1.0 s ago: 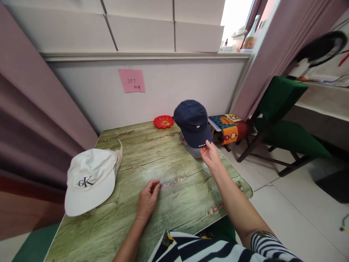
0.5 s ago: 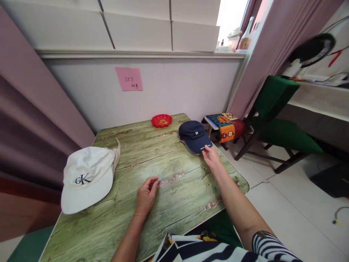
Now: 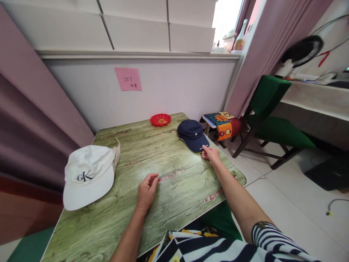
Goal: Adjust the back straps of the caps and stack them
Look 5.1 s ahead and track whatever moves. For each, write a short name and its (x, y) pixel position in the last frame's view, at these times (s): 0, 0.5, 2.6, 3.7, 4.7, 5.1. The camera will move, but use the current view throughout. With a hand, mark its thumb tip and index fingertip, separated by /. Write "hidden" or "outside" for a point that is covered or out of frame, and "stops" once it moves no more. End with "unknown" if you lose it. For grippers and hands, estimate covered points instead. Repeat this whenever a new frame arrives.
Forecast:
white cap with CK logo: (90, 175) (90, 175) (133, 139) (155, 158) (150, 165) (151, 164)
left hand: (158, 178)/(158, 176) (158, 179)/(159, 177) (119, 138)/(117, 138) (140, 159)/(138, 153) (146, 172)/(149, 170) (152, 173)/(152, 170)
right hand: (203, 146)/(205, 149) (201, 146)/(204, 148) (168, 153)/(167, 155) (172, 159)/(166, 150) (167, 165)/(160, 163) (161, 167)/(159, 165)

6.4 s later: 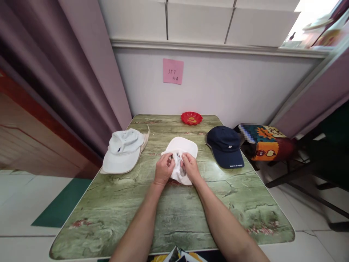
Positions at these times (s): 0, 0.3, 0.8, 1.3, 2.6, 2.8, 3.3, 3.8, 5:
left hand: (173, 159)/(174, 154) (173, 159)/(168, 156) (167, 156)/(165, 156) (172, 159)/(171, 157) (171, 157)/(170, 156) (171, 158)/(170, 157) (170, 158)/(170, 157) (170, 159)/(171, 157) (172, 160)/(172, 160)
right hand: (182, 153)/(180, 157) (178, 157)/(177, 161) (177, 157)/(176, 160) (178, 157)/(177, 158) (177, 160)/(175, 160) (177, 160)/(175, 162) (176, 161)/(175, 161) (177, 161)/(176, 162) (177, 162)/(176, 164)

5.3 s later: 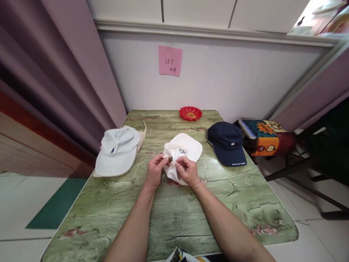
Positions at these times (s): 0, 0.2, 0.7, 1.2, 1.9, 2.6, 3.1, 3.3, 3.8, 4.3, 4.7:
white cap with CK logo: (181, 156) (181, 156) (182, 152) (174, 149) (176, 148) (174, 150) (176, 153) stops
left hand: (168, 159)/(168, 160) (167, 158)/(166, 159) (163, 146)/(161, 147) (151, 150)/(149, 150) (166, 148)/(165, 150) (165, 149)/(163, 150) (163, 152)/(159, 152) (165, 154)/(161, 153) (167, 156)/(165, 155) (165, 152)/(163, 152) (161, 152)/(158, 152)
right hand: (176, 165)/(176, 166) (176, 163)/(177, 165) (181, 155)/(182, 159) (179, 145)/(176, 147) (175, 150)/(173, 151) (178, 153)/(176, 155) (193, 149)/(188, 148) (187, 157)/(184, 156) (173, 159)/(175, 158) (177, 152)/(173, 154) (193, 149)/(195, 155)

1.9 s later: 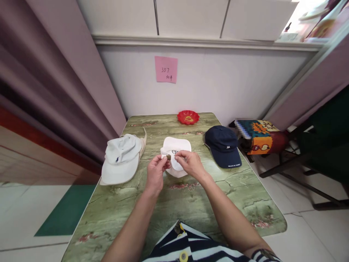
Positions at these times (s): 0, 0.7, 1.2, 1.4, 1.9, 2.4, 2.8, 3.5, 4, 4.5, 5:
white cap with CK logo: (177, 156) (175, 158) (177, 161) (178, 162) (177, 163) (175, 160) (176, 160) (174, 154) stops
left hand: (168, 157)/(167, 158) (167, 159)/(165, 159) (165, 161)/(162, 160) (167, 163)/(163, 161) (170, 165)/(167, 163) (167, 161)/(165, 160) (163, 161)/(160, 160) (166, 155)/(163, 155) (169, 158)/(166, 157) (166, 158)/(164, 158) (169, 159)/(167, 158)
right hand: (176, 158)/(174, 159) (179, 160)/(177, 162) (192, 156)/(188, 155) (187, 164)/(184, 163) (175, 166)/(176, 165) (177, 160)/(175, 161) (192, 155)/(194, 160) (175, 157)/(175, 152) (170, 159)/(169, 159) (174, 158)/(171, 156) (171, 158)/(170, 157)

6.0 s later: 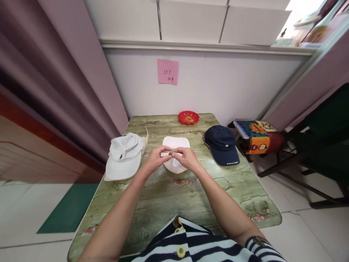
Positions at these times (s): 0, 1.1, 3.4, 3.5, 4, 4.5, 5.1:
white cap with CK logo: (176, 154) (174, 154) (180, 164) (179, 163) (169, 155) (221, 118) (226, 132)
left hand: (172, 156)/(172, 151) (165, 154)/(164, 154) (163, 152)/(180, 156) (162, 151)/(179, 155) (154, 150)/(163, 142) (179, 175)/(180, 175) (180, 176)/(181, 175)
right hand: (172, 154)/(171, 154) (188, 164)/(187, 157) (197, 146)/(179, 146) (197, 146)/(178, 148) (189, 164)/(188, 160) (236, 135)/(236, 130) (240, 145)/(240, 141)

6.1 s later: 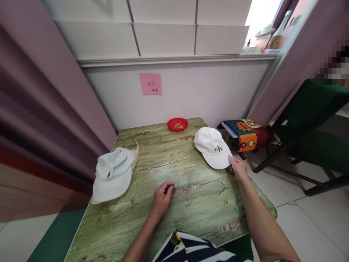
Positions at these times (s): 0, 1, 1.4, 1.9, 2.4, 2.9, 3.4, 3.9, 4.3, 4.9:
white cap with small dark emblem: (113, 173) (113, 173) (118, 173) (138, 167) (163, 158) (169, 152) (171, 161) (172, 169) (173, 174) (169, 173)
left hand: (173, 187)/(175, 187) (160, 182)/(161, 180) (118, 162)/(105, 160) unknown
right hand: (228, 157)/(230, 161) (186, 162)/(186, 162) (185, 162)/(184, 162) (185, 162)/(184, 163) (182, 175)/(173, 165) (185, 165)/(181, 158) (190, 160)/(186, 160) (183, 166)/(183, 162) (186, 162)/(185, 155) (181, 207)/(172, 194)

